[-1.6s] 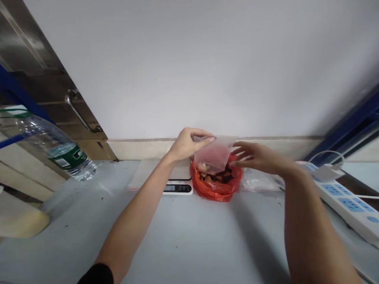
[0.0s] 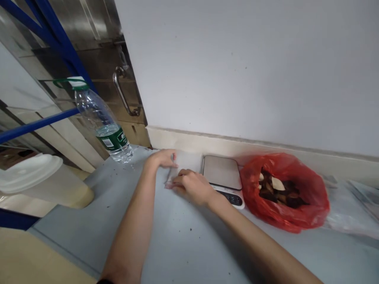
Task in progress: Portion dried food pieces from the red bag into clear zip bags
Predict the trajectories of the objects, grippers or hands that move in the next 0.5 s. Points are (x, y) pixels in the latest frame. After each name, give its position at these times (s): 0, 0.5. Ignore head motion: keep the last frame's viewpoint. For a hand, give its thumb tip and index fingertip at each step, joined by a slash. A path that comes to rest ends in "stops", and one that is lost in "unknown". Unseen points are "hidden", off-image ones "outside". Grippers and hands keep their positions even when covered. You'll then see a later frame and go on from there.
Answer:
clear zip bag: (184, 170) (194, 177)
left hand: (180, 167)/(177, 161) (195, 178)/(198, 157)
right hand: (173, 188)/(171, 186) (208, 201)/(197, 193)

